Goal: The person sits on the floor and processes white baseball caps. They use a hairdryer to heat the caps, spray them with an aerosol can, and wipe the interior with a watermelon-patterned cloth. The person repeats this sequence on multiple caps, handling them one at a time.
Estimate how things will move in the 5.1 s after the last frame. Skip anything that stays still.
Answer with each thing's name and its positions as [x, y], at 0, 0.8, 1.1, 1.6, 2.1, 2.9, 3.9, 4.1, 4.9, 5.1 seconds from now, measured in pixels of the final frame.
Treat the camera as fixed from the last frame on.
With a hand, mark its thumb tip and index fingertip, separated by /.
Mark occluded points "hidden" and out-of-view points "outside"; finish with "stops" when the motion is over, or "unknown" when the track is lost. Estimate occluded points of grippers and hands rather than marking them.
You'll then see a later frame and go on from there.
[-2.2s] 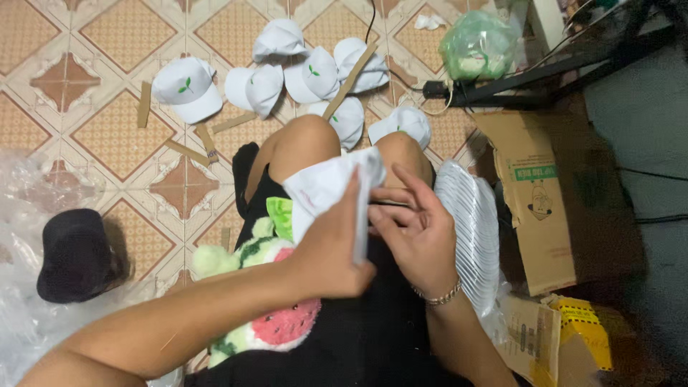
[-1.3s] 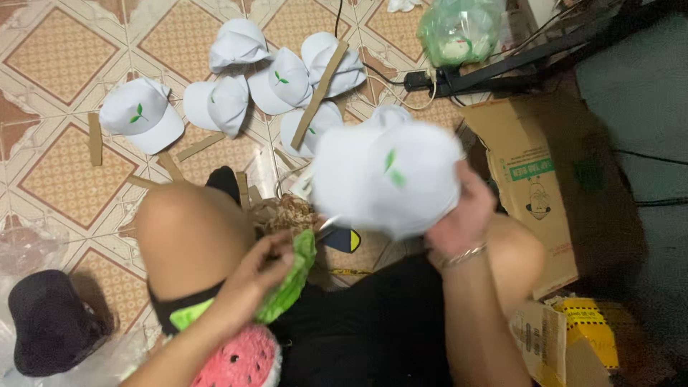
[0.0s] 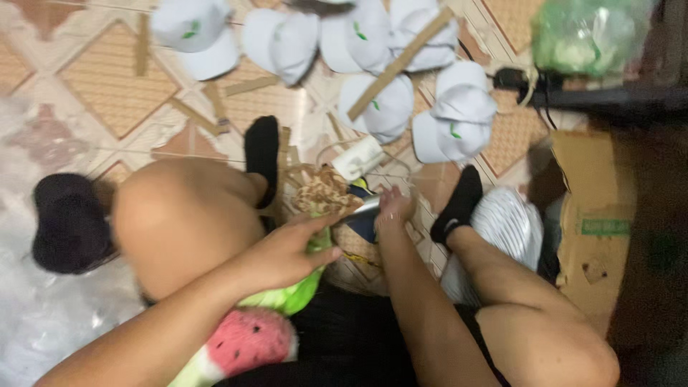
white cap with green sprout logo: [451, 138] [451, 138] [451, 138] [453, 142] [485, 169] [444, 237] [402, 194] [403, 173] [413, 177] [456, 230]
watermelon-patterned plush: [239, 346] [239, 346] [239, 346] [239, 346] [239, 346] [239, 346] [239, 346] [239, 346] [246, 370] [271, 357]
bright green cloth: [296, 282] [319, 282] [279, 306] [321, 249] [314, 254] [304, 267] stops
left hand: [337, 255]/[342, 218] [317, 336]/[319, 303] [329, 298]/[342, 246] [353, 224]/[358, 189] [368, 223]/[374, 190] [393, 277]/[437, 241] [355, 182]/[382, 154] [368, 175]/[385, 139] [362, 155]/[358, 124] [376, 194]/[380, 152]
right hand: [412, 188]/[397, 183] [487, 315]/[486, 274] [528, 234]/[558, 198] [444, 152]/[438, 154] [480, 183]/[482, 185] [485, 238]/[459, 207] [399, 190]/[413, 176] [395, 169]/[393, 153] outside/[243, 366] outside/[295, 365]

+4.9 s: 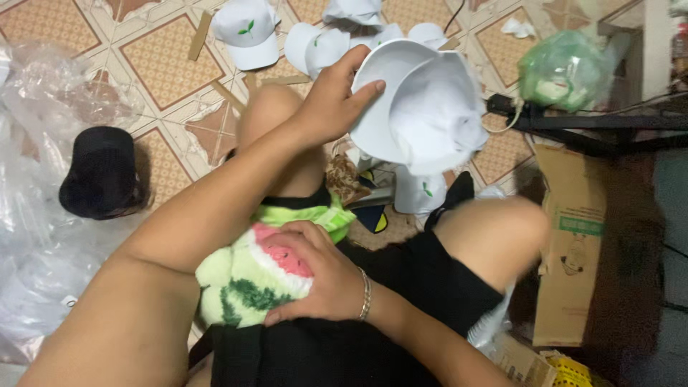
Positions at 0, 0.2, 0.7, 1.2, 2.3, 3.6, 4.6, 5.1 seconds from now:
white cap with green sprout logo: [419, 105] [451, 128] [400, 225] [391, 218] [387, 225] [372, 251] [369, 268] [364, 248]
watermelon-patterned plush: [258, 274] [281, 267] [425, 221] [425, 202] [435, 205] [440, 222] [435, 221] [425, 229]
bright green cloth: [312, 218] [312, 218] hidden hidden outside [391, 227] [378, 272] [399, 274]
left hand: [382, 85]/[381, 63] [396, 91]/[401, 65] [364, 204]/[370, 189] [366, 204]/[370, 192] [353, 215]/[358, 201] [359, 251]/[371, 216] [365, 244]/[376, 223] [358, 275]/[355, 242]
right hand: [271, 320]/[269, 239] [302, 308]/[309, 250] [446, 246]/[468, 216] [389, 238]/[408, 196] outside [382, 260]/[384, 242] [384, 222]/[383, 219] [417, 310]/[439, 298]

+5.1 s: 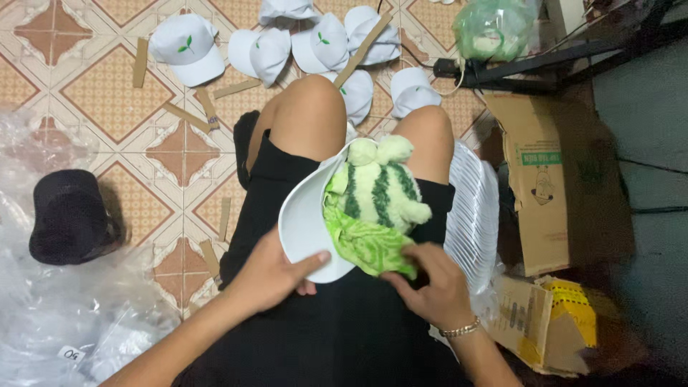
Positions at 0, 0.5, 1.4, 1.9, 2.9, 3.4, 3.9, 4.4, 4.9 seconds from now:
white cap with green sprout logo: [323, 215] [333, 219] [289, 112] [297, 88] [324, 199] [324, 218] [325, 216] [337, 208] [336, 220]
watermelon-patterned plush: [383, 191] [387, 197] [358, 81] [363, 110] [372, 162] [412, 183] [415, 175] [412, 176] [402, 187]
bright green cloth: [368, 239] [342, 218] [306, 111] [317, 137] [337, 184] hidden hidden hidden hidden
brown giraffe-print cloth: hidden hidden hidden [300, 200] [413, 215] [371, 219] [375, 212] [387, 210] [368, 224]
left hand: [323, 243]/[316, 215] [319, 264]/[325, 202] [270, 159]/[275, 149] [261, 126]/[291, 103] [307, 210]/[312, 183] [317, 234]/[329, 199] [315, 228]/[317, 199] [323, 246]/[313, 177] [354, 182]/[352, 180]
right hand: [388, 264]/[404, 248] [335, 235]/[330, 231] [445, 159]/[435, 154] [305, 205]/[312, 199] [426, 236]/[417, 206] [360, 249]/[349, 207] [352, 221]/[348, 202] [331, 240]/[332, 239] [366, 209]/[361, 194]

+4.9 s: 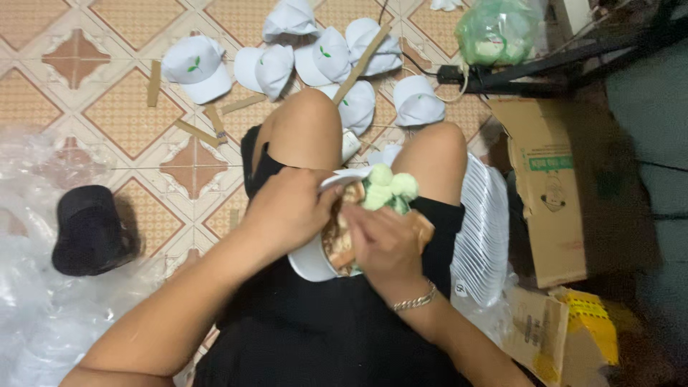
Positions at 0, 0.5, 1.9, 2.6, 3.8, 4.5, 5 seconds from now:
white cap with green sprout logo: [323, 226] [327, 236] [388, 236] [336, 185] [381, 202] [387, 129] [309, 45]
watermelon-patterned plush: [387, 193] [398, 200] hidden [369, 212] hidden hidden hidden
brown giraffe-print cloth: [360, 231] [360, 241] hidden [353, 195] hidden hidden hidden
left hand: [339, 188]/[339, 188] [329, 202]/[327, 198] [372, 279]/[402, 264] [325, 212]/[342, 178] [344, 224]/[310, 167] [322, 157]/[356, 127] [286, 93]/[301, 63]
right hand: [357, 217]/[353, 202] [352, 242]/[350, 204] [358, 253]/[359, 233] [317, 249]/[307, 228] [423, 183]/[464, 163] [437, 123]/[465, 100] [353, 153]/[362, 144]

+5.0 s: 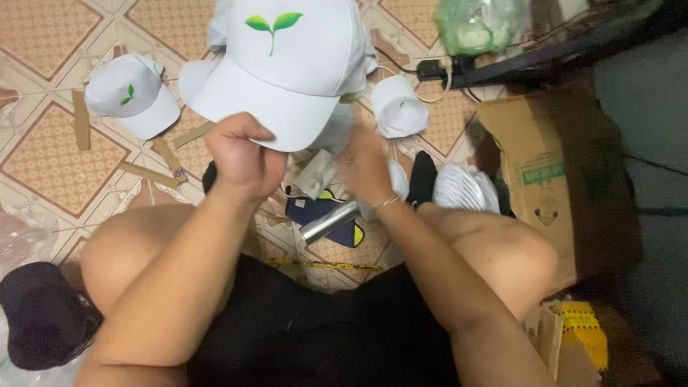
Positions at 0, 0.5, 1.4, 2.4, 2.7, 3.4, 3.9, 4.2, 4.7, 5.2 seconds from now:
white cap with green sprout logo: [282, 62] [273, 27] outside [329, 23] [319, 27] [318, 22] [319, 21] [317, 32] [303, 46] [287, 47]
white handheld dryer: [314, 174] [314, 156] outside outside outside [643, 76] [666, 68] outside outside [504, 109]
left hand: [261, 127]/[274, 83] [264, 124]/[267, 84] [197, 69]/outside [249, 90]/[277, 17] [243, 93]/[271, 13] [253, 93]/[279, 20] [255, 92]/[277, 21] [266, 103]/[285, 39] [301, 114]/[301, 124] [301, 116]/[301, 125]
right hand: [341, 161]/[349, 148] [281, 172]/[289, 152] [506, 109]/[501, 80] [478, 108]/[472, 103] [454, 123]/[452, 115] [427, 135]/[429, 122] [428, 132]/[426, 130] [431, 128]/[430, 124] [405, 150]/[412, 129] [385, 144]/[386, 144]

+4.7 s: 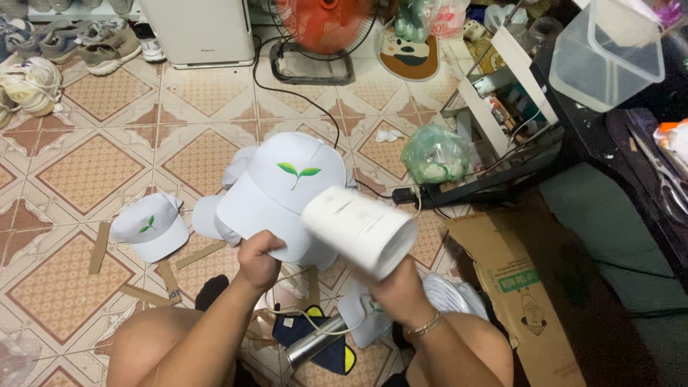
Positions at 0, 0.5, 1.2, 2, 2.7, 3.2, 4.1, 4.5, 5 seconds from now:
white cap with green sprout logo: [285, 193] [273, 195] [281, 195] [283, 200] [279, 206] [286, 207] [289, 208] [293, 211] [300, 220]
watermelon-patterned plush: hidden hidden hidden hidden hidden hidden [278, 163] [280, 169] [276, 189]
white handheld dryer: [360, 232] [357, 228] [351, 230] [364, 221] [371, 220] [404, 205] [390, 219] [392, 214] [386, 216]
left hand: [283, 242]/[283, 249] [283, 243]/[282, 249] [303, 257]/[300, 261] [288, 258]/[289, 264] [274, 253]/[271, 262] [251, 264]/[260, 257] [248, 269]/[277, 227] [248, 273]/[274, 238] [268, 281]/[290, 239]
right hand: [353, 262]/[360, 246] [344, 260]/[348, 260] [338, 263]/[340, 257] [351, 256]/[355, 255] [370, 251]/[375, 242] [394, 241]/[391, 241] [392, 254]/[391, 241] [394, 251]/[394, 239] [384, 254]/[386, 242]

